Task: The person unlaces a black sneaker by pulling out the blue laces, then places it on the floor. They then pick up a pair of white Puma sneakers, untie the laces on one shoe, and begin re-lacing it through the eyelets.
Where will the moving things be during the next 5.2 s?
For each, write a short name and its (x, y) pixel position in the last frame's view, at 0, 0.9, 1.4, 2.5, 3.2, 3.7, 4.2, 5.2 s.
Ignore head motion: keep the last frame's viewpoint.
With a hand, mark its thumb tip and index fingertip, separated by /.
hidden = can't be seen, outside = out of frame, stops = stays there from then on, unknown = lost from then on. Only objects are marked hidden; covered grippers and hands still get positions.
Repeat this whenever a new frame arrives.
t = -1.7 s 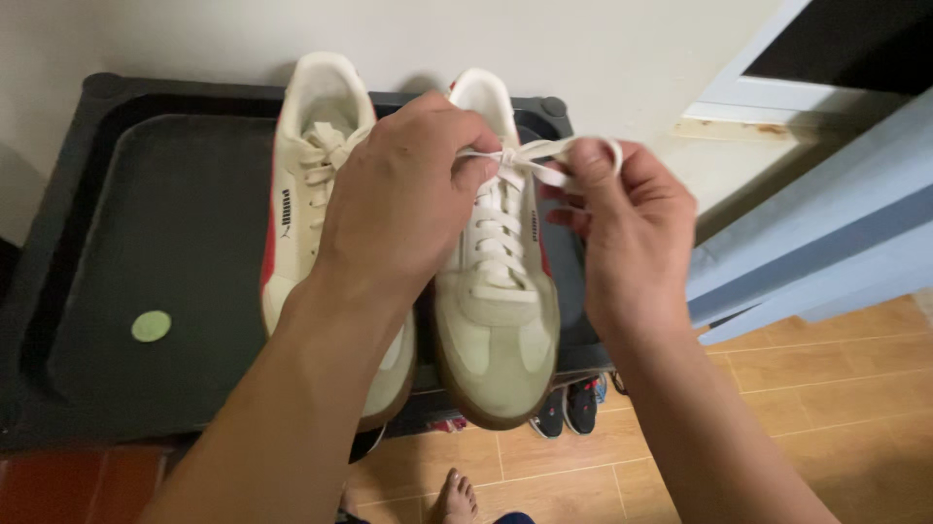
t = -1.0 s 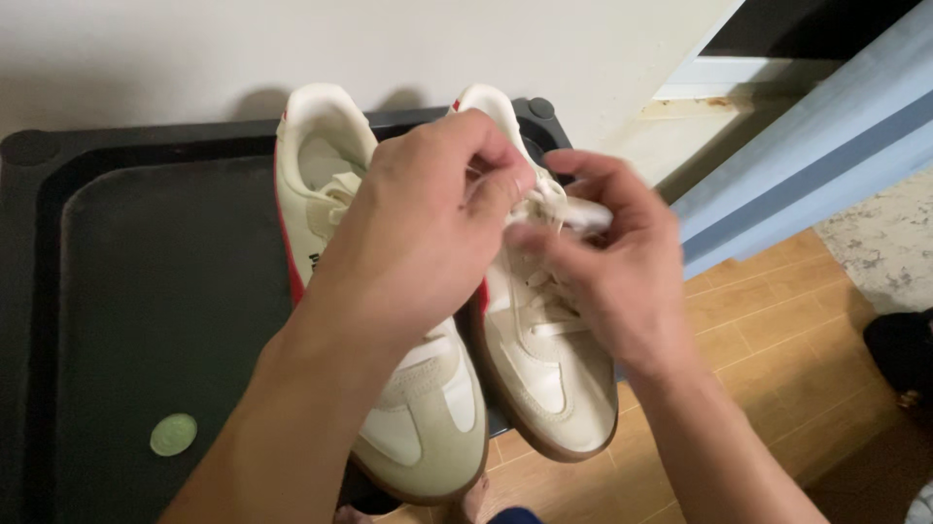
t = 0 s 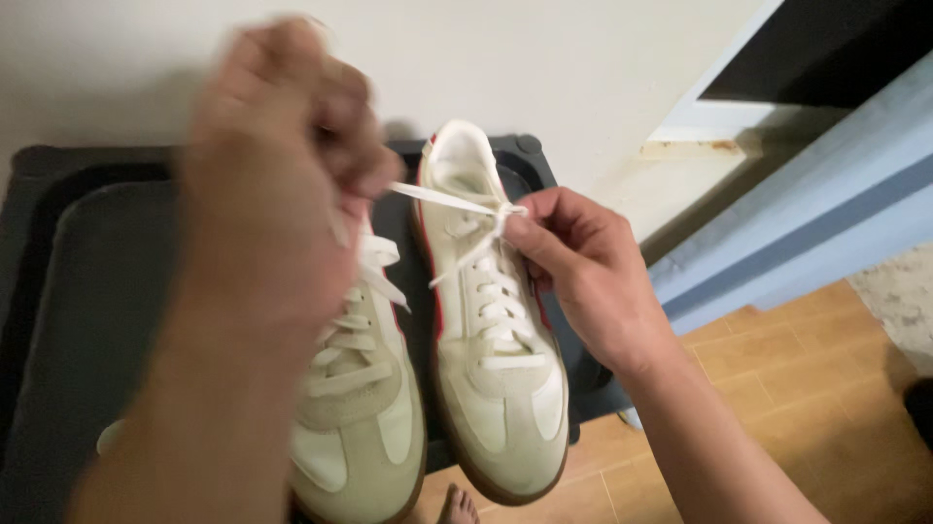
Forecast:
white shoelace: (496, 221) (506, 213) (502, 222) (516, 234) (494, 222) (512, 224) (502, 231) (518, 216)
left hand: (299, 14)/(334, 61) (483, 203)/(469, 222) (486, 189)/(485, 201) (504, 203)/(498, 219) (452, 109)/(458, 132) (481, 219)/(456, 171) (467, 179)/(450, 160) (535, 181)/(526, 115)
right hand: (513, 216)/(507, 229) (522, 214)/(513, 214) (508, 220)/(504, 172) (633, 144)/(605, 177) (524, 241)/(521, 224) (514, 241)/(534, 196) (554, 325)/(573, 322) (546, 225)/(537, 193)

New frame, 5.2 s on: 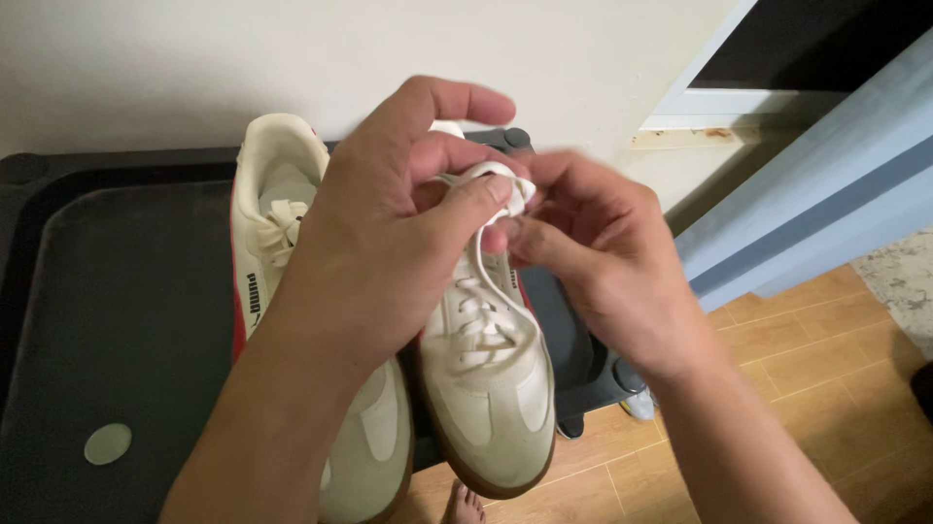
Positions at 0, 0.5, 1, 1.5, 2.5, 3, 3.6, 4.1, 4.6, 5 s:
white shoelace: (493, 215) (467, 216) (506, 210) (468, 201) (472, 223) (465, 206) (460, 211) (478, 237) (476, 248) (467, 252)
left hand: (505, 180)/(498, 109) (412, 154)/(425, 127) (460, 179)/(454, 139) (412, 107)/(432, 181) (458, 219)/(448, 225) (443, 149)/(442, 175) (419, 138)/(454, 142) (415, 268)/(438, 222) (444, 226)/(444, 209) (463, 199)/(457, 202)
right hand: (525, 225)/(515, 191) (603, 173)/(597, 183) (669, 113)/(639, 126) (669, 146)/(666, 156) (493, 215)/(490, 212) (520, 199)/(516, 199) (494, 188)/(473, 172) (676, 134)/(659, 112) (567, 249)/(557, 240) (465, 249)/(462, 196)

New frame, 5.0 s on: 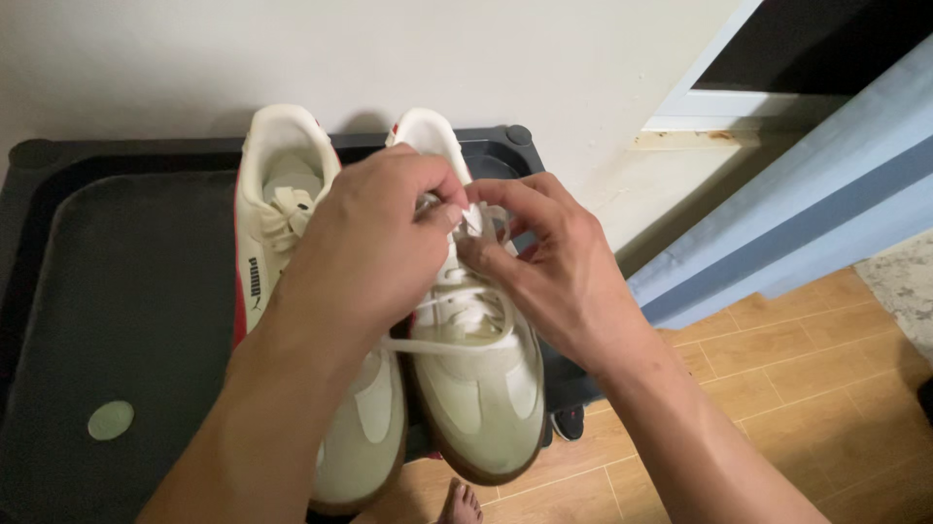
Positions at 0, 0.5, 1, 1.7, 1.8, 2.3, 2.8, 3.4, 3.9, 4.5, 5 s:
white Puma sneaker: (466, 298) (469, 299) (476, 295) (480, 291) (485, 286) (486, 285) (491, 298) (487, 292) (495, 297) (496, 293) (499, 303)
white shoelace: (466, 247) (460, 230) (458, 230) (482, 224) (481, 237) (491, 228) (502, 236) (497, 230) (479, 248) (511, 242) (491, 253)
left hand: (463, 196)/(457, 198) (446, 232)/(433, 215) (451, 220)/(431, 204) (460, 224)/(431, 206) (469, 213)/(448, 191) (474, 217)/(442, 202) (464, 201)/(451, 200) (466, 197)/(446, 189) (461, 197)/(443, 189) (462, 197)/(446, 191) (469, 235)/(469, 211)
right hand: (464, 244)/(462, 194) (481, 241)/(466, 209) (469, 229)/(450, 209) (533, 192)/(513, 187) (512, 208)/(496, 165) (505, 184)/(497, 189) (587, 194)/(560, 172) (564, 160)/(553, 168) (479, 217)/(472, 197) (605, 158)/(591, 171) (489, 236)/(480, 199)

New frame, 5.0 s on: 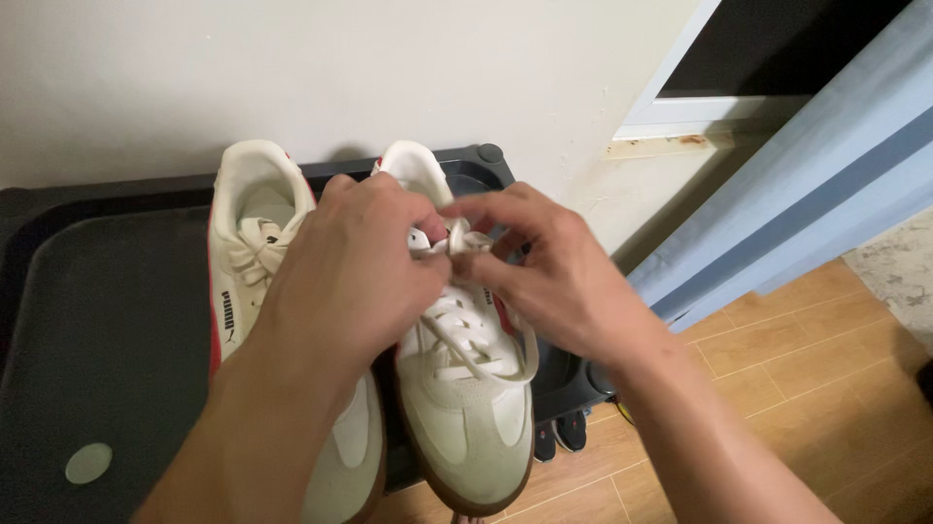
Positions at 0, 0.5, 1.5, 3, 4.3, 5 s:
white Puma sneaker: (464, 329) (449, 326) (450, 328) (439, 320) (453, 324) (448, 329)
white shoelace: (461, 277) (440, 256) (437, 256) (422, 248) (442, 293) (449, 291)
left hand: (438, 260)/(438, 237) (389, 221)/(395, 224) (412, 215)/(417, 215) (203, 104)/(216, 104) (404, 264)/(401, 238) (430, 256)/(418, 241)
right hand: (457, 260)/(447, 224) (451, 251)/(458, 232) (457, 251)/(449, 219) (451, 250)/(446, 221) (464, 252)/(455, 228) (474, 270)/(455, 228)

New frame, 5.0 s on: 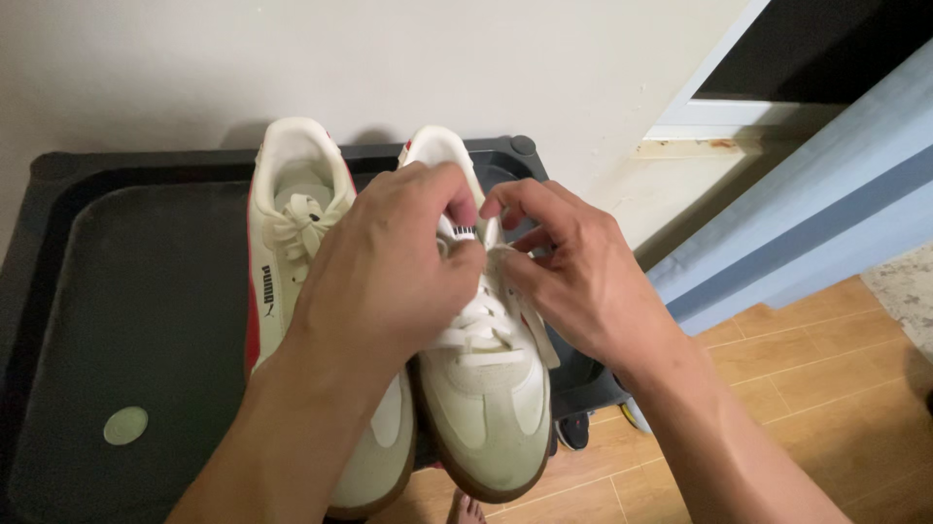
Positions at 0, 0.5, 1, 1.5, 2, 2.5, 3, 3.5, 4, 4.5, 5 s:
white shoelace: (484, 277) (476, 264) (460, 284) (463, 288) (471, 279) (451, 283) (464, 291) (462, 282) (475, 273) (472, 281) (492, 257)
left hand: (466, 240)/(455, 224) (428, 220)/(443, 204) (423, 243)/(430, 218) (426, 241)/(439, 211) (425, 221)/(439, 210) (437, 224)/(433, 219) (431, 223)/(435, 225) (417, 235)/(433, 217) (450, 251)/(432, 232) (457, 245)/(448, 236) (458, 247)/(443, 240)
right hand: (507, 258)/(491, 214) (508, 233)/(501, 223) (483, 273)/(466, 236) (490, 250)/(456, 239) (494, 233)/(476, 243) (482, 231)/(475, 237) (475, 259)/(452, 227) (479, 243)/(473, 241) (515, 208)/(504, 214) (484, 253)/(452, 217) (578, 186)/(571, 170)

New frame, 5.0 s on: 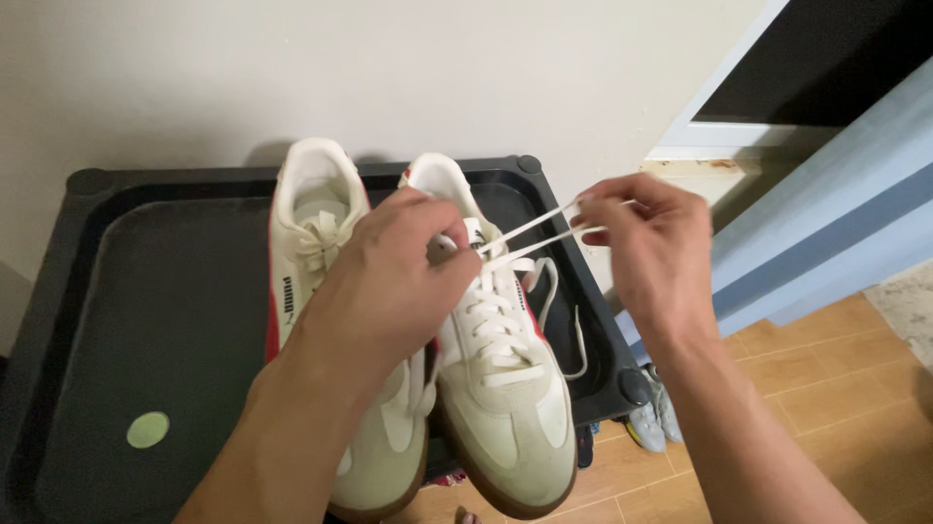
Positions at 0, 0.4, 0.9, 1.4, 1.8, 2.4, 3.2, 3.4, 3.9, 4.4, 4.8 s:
white Puma sneaker: (493, 332) (495, 334) (494, 332) (501, 332) (508, 324) (506, 327) (509, 328) (504, 339) stops
white shoelace: (499, 268) (485, 281) (492, 295) (498, 292) (509, 269) (497, 302) (500, 306) (505, 287) (518, 300) (510, 278) (500, 308)
left hand: (466, 258)/(452, 251) (460, 254)/(455, 244) (459, 263)/(457, 241) (465, 269)/(469, 250) (455, 274)/(471, 242) (459, 271)/(467, 239) (457, 267)/(460, 247) (459, 262)/(459, 249) (506, 300)/(496, 276) (431, 113)/(465, 139) (486, 237)/(494, 260)
right hand: (581, 200)/(575, 185) (502, 259)/(470, 248) (503, 234)/(465, 255) (488, 256)/(483, 262) (586, 202)/(571, 209) (494, 259)/(476, 254) (492, 250)/(482, 248) (527, 198)/(519, 200) (557, 317)/(561, 330) (552, 268)/(549, 280) (569, 314)/(558, 339)

